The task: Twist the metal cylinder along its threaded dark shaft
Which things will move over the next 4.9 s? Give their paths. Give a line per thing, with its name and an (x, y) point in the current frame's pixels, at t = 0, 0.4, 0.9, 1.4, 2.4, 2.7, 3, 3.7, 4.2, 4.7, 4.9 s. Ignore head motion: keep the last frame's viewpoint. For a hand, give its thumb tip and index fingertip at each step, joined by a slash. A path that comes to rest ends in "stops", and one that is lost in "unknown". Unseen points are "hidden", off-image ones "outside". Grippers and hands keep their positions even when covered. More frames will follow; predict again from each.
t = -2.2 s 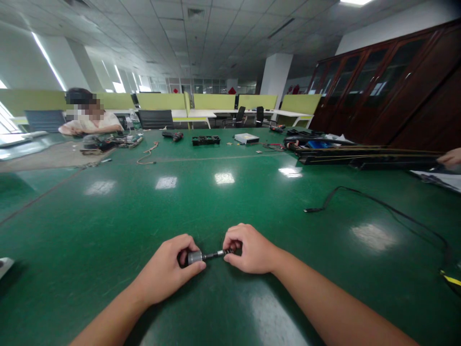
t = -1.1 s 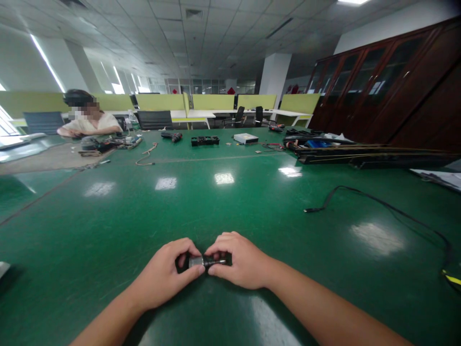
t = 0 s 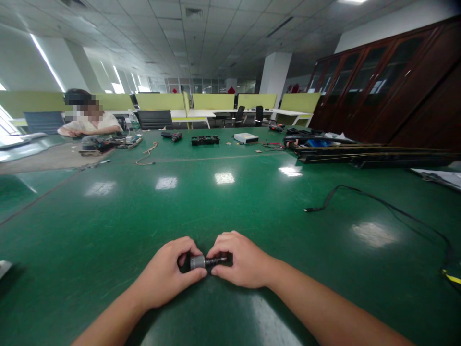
black coil spring: (218, 260) (217, 262) (218, 261) (221, 260) (227, 259) (231, 250) (231, 252) (232, 251) (228, 253) (216, 261) (217, 262)
right hand: (214, 274)/(209, 264) (215, 273)/(212, 264) (215, 271)/(214, 265) (219, 269)/(219, 264) (225, 266)/(224, 262) (228, 258)/(228, 256) (229, 258)/(228, 256) (229, 257)/(227, 256) (225, 263)/(222, 260) (218, 269)/(210, 265) (218, 271)/(210, 266)

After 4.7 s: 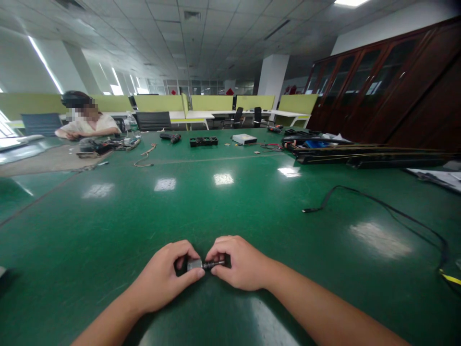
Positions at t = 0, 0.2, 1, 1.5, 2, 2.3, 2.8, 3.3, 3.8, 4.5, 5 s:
black coil spring: (215, 263) (215, 264) (215, 263) (215, 265) (215, 266) (215, 266) (216, 264) (218, 264) (226, 262) (232, 256) (214, 264)
right hand: (216, 271)/(208, 267) (216, 273)/(208, 268) (209, 277)/(205, 267) (210, 279)/(208, 269) (212, 277)/(211, 269) (211, 276)/(212, 269) (214, 274)/(214, 269) (218, 272)/(218, 266) (224, 270)/(224, 265) (228, 266)/(229, 264) (220, 273)/(208, 264)

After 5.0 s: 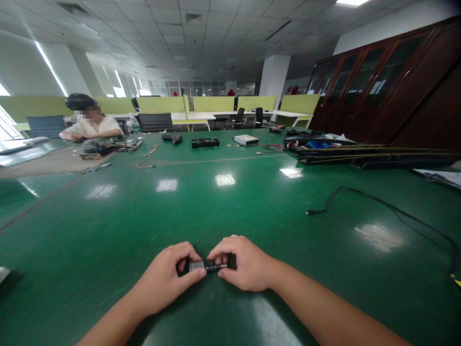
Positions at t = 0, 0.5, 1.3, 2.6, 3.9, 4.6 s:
black coil spring: (217, 267) (216, 267) (217, 267) (219, 266) (218, 266) (228, 258)
right hand: (222, 276)/(210, 267) (221, 276)/(211, 268) (214, 281)/(211, 272) (214, 279)/(216, 272) (217, 277)/(219, 272) (225, 268)/(224, 266)

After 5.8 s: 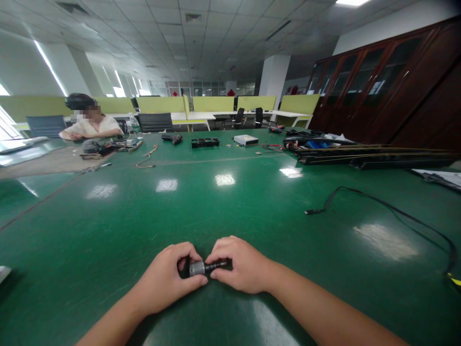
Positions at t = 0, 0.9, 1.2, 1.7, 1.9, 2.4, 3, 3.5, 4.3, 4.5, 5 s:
black coil spring: (217, 264) (221, 266) (234, 257) (234, 256) (218, 265) (217, 265) (216, 266) (217, 265) (219, 264) (234, 251) (230, 257)
right hand: (213, 278)/(205, 270) (220, 276)/(221, 270) (232, 265)/(233, 262) (232, 266)/(232, 264) (223, 276)/(216, 267) (215, 278)/(211, 269) (216, 276)/(212, 269) (214, 279)/(212, 271) (216, 277)/(216, 269) (228, 260)/(229, 258) (226, 266)/(225, 263)

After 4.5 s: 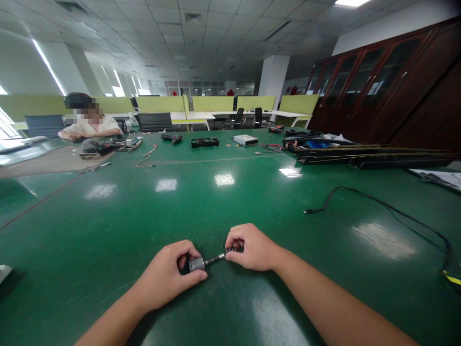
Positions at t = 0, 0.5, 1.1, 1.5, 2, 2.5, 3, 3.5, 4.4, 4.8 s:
black coil spring: (233, 250) (230, 255) (216, 264) (216, 263) (216, 264) (216, 264) (221, 262) (233, 245) (215, 264) (216, 264)
right hand: (228, 258)/(229, 256) (226, 265)/(225, 261) (218, 271)/(210, 265) (217, 272)/(211, 266) (216, 274)/(208, 265) (213, 278)/(210, 269) (219, 272)/(218, 266) (230, 251)/(228, 249) (219, 274)/(208, 262) (215, 275)/(207, 265)

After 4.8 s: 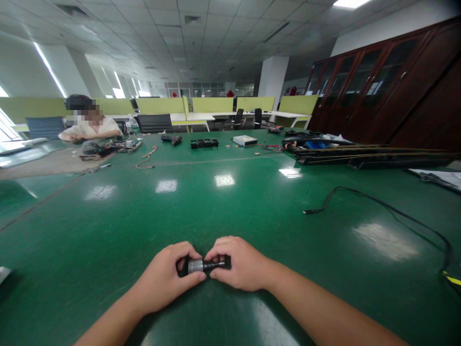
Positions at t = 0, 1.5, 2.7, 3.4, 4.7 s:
black coil spring: (215, 265) (219, 263) (231, 254) (214, 264) (215, 264)
right hand: (214, 276)/(206, 266) (217, 274)/(216, 268) (229, 261)/(228, 259) (218, 271)/(209, 264) (215, 272)/(209, 266)

